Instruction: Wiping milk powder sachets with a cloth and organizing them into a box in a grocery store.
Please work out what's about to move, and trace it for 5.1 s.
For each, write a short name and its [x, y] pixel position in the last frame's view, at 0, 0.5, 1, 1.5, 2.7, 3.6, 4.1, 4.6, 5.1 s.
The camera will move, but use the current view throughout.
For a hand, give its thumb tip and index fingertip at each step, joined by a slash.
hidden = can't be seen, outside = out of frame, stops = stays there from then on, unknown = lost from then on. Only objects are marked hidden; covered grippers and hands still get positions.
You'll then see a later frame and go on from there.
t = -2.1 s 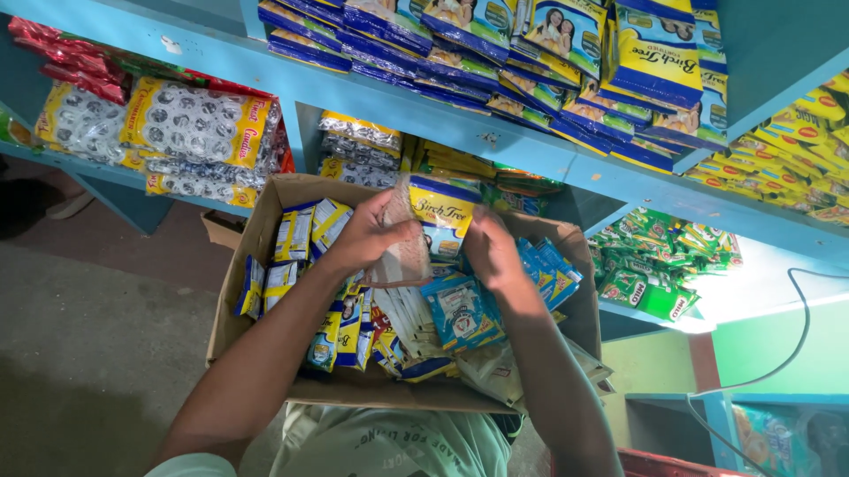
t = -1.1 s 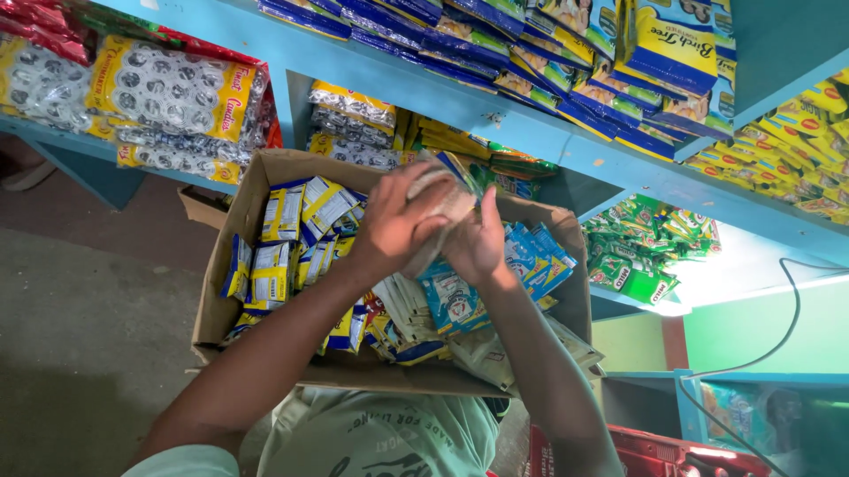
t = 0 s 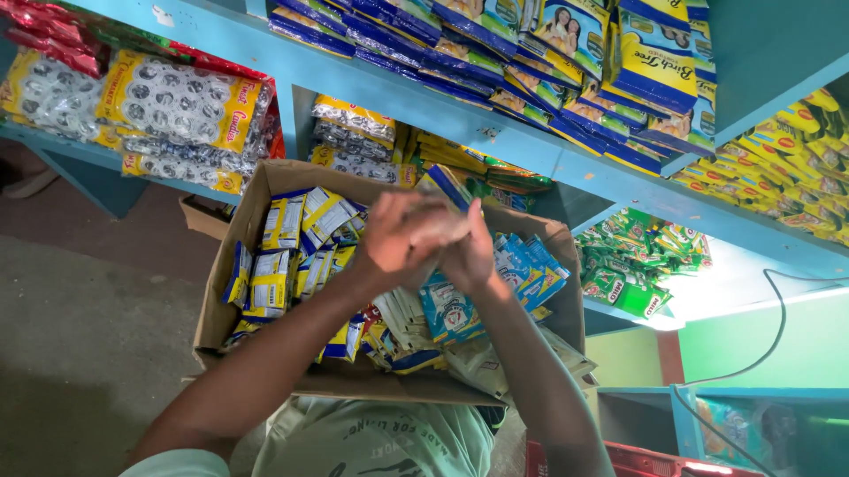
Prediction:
brown and beige striped cloth: [436, 228] [407, 234] [408, 259] [410, 258] [428, 199] [465, 240] [453, 230] [383, 183] [404, 212]
strip of yellow and blue Birch Tree milk sachets: [448, 193] [462, 205] [471, 217] [471, 215] [455, 200] [457, 198] [460, 197] [457, 207] [460, 213]
left hand: [445, 234]/[439, 203] [426, 220]/[429, 204] [423, 251]/[428, 237] [428, 247]/[433, 235] [437, 219]/[417, 192] [459, 248]/[451, 230] [453, 242]/[437, 228] [394, 182]/[385, 173] [405, 202]/[417, 210]
right hand: [486, 200]/[430, 199] [502, 197]/[470, 188] [505, 182]/[490, 184] [488, 178]/[467, 182] [490, 197]/[431, 197] [505, 191]/[455, 200] [507, 190]/[460, 192] [515, 181]/[466, 182] [516, 189]/[476, 181]

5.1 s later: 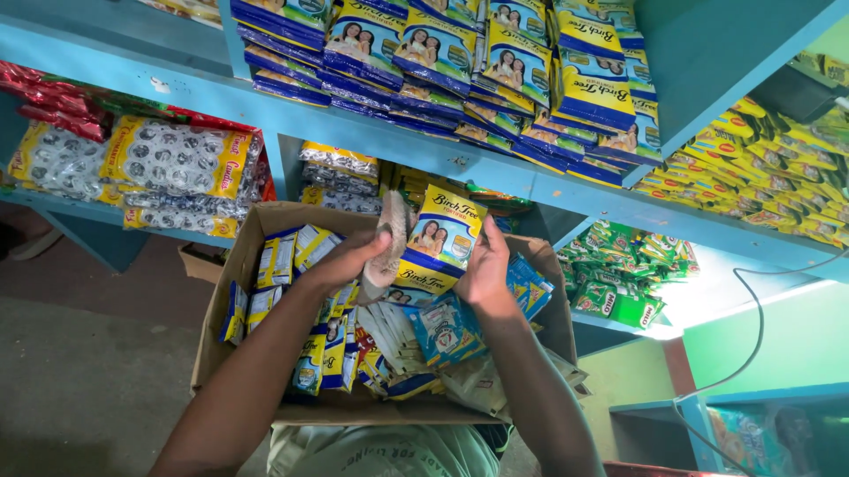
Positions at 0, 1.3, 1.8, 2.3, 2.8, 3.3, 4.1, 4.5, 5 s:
brown and beige striped cloth: [386, 244] [383, 270] [386, 223] [409, 238] [424, 248] [426, 249] [427, 250] [397, 252] [366, 268]
strip of yellow and blue Birch Tree milk sachets: [439, 242] [427, 263] [451, 236] [446, 226] [459, 223] [463, 217] [452, 214] [435, 225] [419, 256]
left hand: [387, 234]/[399, 241] [400, 264]/[402, 265] [405, 234]/[396, 215] [429, 261]/[408, 226] [442, 277]/[422, 224] [437, 284]/[437, 255] [450, 283]/[428, 233] [415, 255]/[396, 214] [383, 230]/[386, 250]
right hand: [490, 217]/[453, 211] [437, 245]/[421, 251] [484, 218]/[446, 205] [444, 239]/[407, 230] [477, 221]/[441, 215] [500, 214]/[453, 190] [470, 222]/[421, 222] [437, 235]/[394, 239] [390, 287]/[410, 298]

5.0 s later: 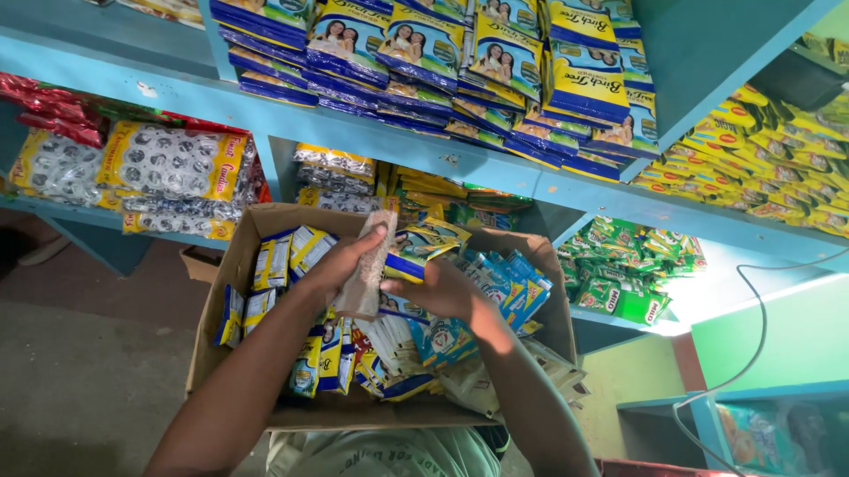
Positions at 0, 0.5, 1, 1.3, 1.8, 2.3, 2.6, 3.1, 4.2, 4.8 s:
brown and beige striped cloth: [366, 268] [374, 262] [391, 258] [388, 265] [383, 259] [378, 248] [357, 235] [355, 227] [404, 228] [380, 239]
strip of yellow and blue Birch Tree milk sachets: [418, 253] [420, 259] [431, 235] [429, 254] [424, 239] [424, 264] [410, 282] [411, 278] [420, 213] [406, 238]
left hand: [380, 229]/[385, 249] [390, 227]/[396, 240] [398, 229]/[401, 237] [407, 248]/[401, 234] [401, 239]/[392, 224] [381, 216]/[387, 223] [345, 196]/[355, 205] [344, 190]/[351, 197] [423, 243]/[406, 207] [406, 203]/[392, 200]
right hand: [389, 286]/[411, 296] [432, 238]/[459, 270] [430, 236]/[459, 268] [462, 220]/[453, 260] [458, 242]/[426, 197] [439, 259]/[402, 221] [441, 272]/[406, 244] [423, 286]/[406, 277] [436, 232]/[400, 228] [421, 225]/[388, 232]

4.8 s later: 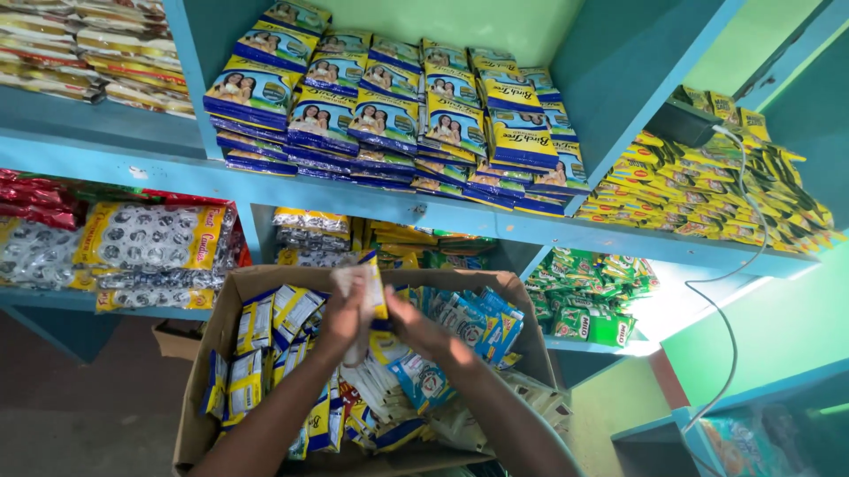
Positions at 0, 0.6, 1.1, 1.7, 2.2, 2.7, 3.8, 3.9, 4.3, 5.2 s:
brown and beige striped cloth: [353, 298] [340, 299] [363, 299] [340, 308] [357, 331] [343, 354] [391, 320] [361, 296] [399, 319] [369, 334]
strip of yellow and blue Birch Tree milk sachets: [377, 294] [369, 307] [388, 309] [372, 310] [388, 299] [396, 378] [404, 359] [389, 353] [397, 391] [410, 308]
left hand: [375, 262]/[360, 263] [349, 270]/[323, 265] [377, 283]/[343, 257] [328, 285]/[337, 273] [367, 309]/[363, 310] [348, 350]/[369, 348] [405, 341]/[386, 314] [387, 317]/[364, 288] [414, 342]/[399, 313] [396, 342]/[391, 333]
right hand: [390, 280]/[360, 292] [392, 291]/[358, 293] [405, 297]/[383, 297] [366, 347]/[361, 308] [379, 306]/[383, 297] [435, 400]/[417, 373] [441, 332]/[394, 343] [433, 336]/[379, 347] [433, 339]/[391, 343] [450, 310]/[421, 302]

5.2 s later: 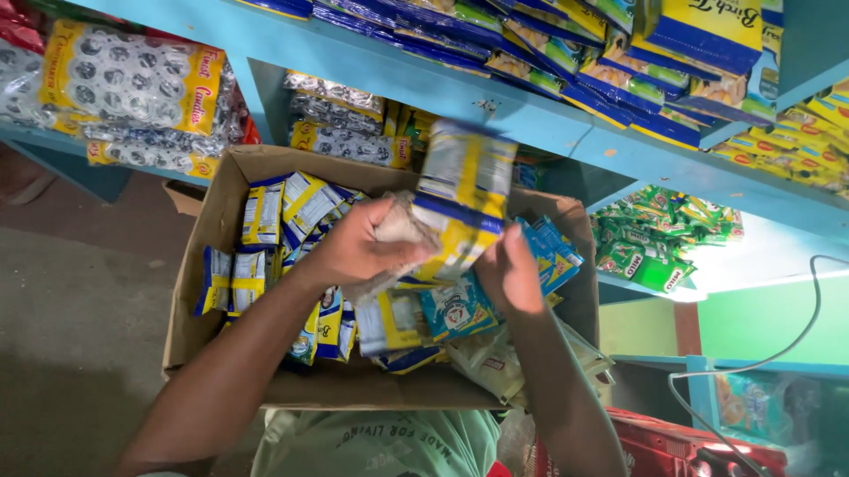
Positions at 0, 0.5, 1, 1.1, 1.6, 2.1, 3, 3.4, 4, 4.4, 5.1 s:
brown and beige striped cloth: [395, 241] [388, 229] [448, 239] [424, 245] [434, 227] [414, 218] [400, 253] [388, 244] [436, 252] [443, 241] [416, 226]
strip of yellow and blue Birch Tree milk sachets: [455, 212] [438, 239] [461, 203] [438, 201] [462, 243] [464, 214] [477, 243] [466, 230] [487, 210] [480, 217] [473, 226]
left hand: [429, 259]/[424, 245] [421, 222]/[409, 227] [465, 271]/[438, 211] [462, 274]/[461, 243] [456, 253]/[431, 222] [442, 242]/[422, 194] [425, 249]/[418, 260] [422, 240]/[378, 250] [452, 258]/[432, 240] [457, 244]/[432, 231] [438, 231]/[411, 228]
right hand: [508, 222]/[471, 199] [472, 218]/[428, 214] [497, 217]/[449, 213] [495, 225]/[448, 223] [489, 226]/[420, 233] [521, 232]/[461, 209] [569, 237]/[498, 186] [542, 216]/[499, 210] [546, 219]/[505, 208] [549, 225]/[480, 217] [560, 218]/[477, 205]

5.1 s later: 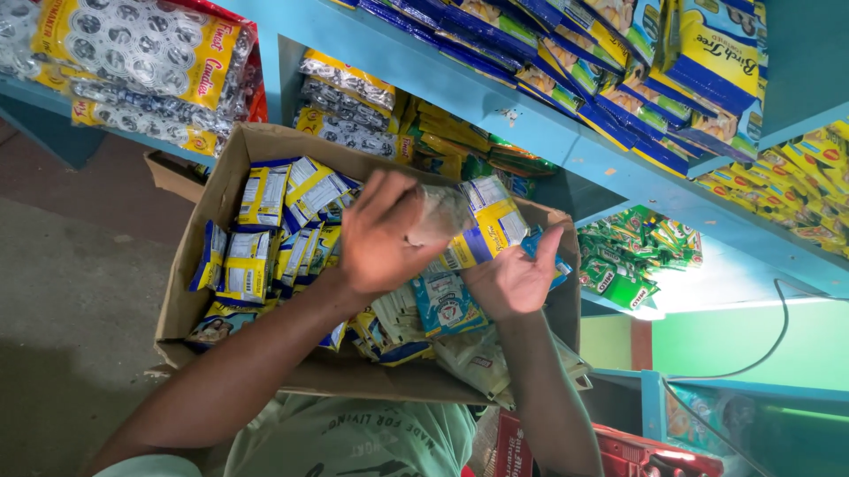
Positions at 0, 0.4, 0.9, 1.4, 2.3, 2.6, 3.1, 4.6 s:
brown and beige striped cloth: [435, 216] [426, 208] [423, 182] [414, 176] [459, 230] [393, 189] [341, 302] [341, 302]
strip of yellow and blue Birch Tree milk sachets: [480, 225] [477, 224] [482, 235] [454, 223] [481, 192] [496, 200] [500, 204] [550, 136]
left hand: [455, 224]/[429, 217] [446, 220]/[424, 196] [439, 233]/[430, 148] [433, 195]/[435, 173] [468, 246]/[452, 215] [420, 166]/[403, 145] [437, 266]/[448, 204] [504, 98]/[520, 44]
right hand: [563, 230]/[488, 206] [568, 227]/[493, 220] [584, 231]/[559, 219] [470, 233]/[475, 203] [533, 209]/[465, 208] [589, 221]/[565, 188] [587, 223]/[555, 183] [726, 44]/[670, 78]

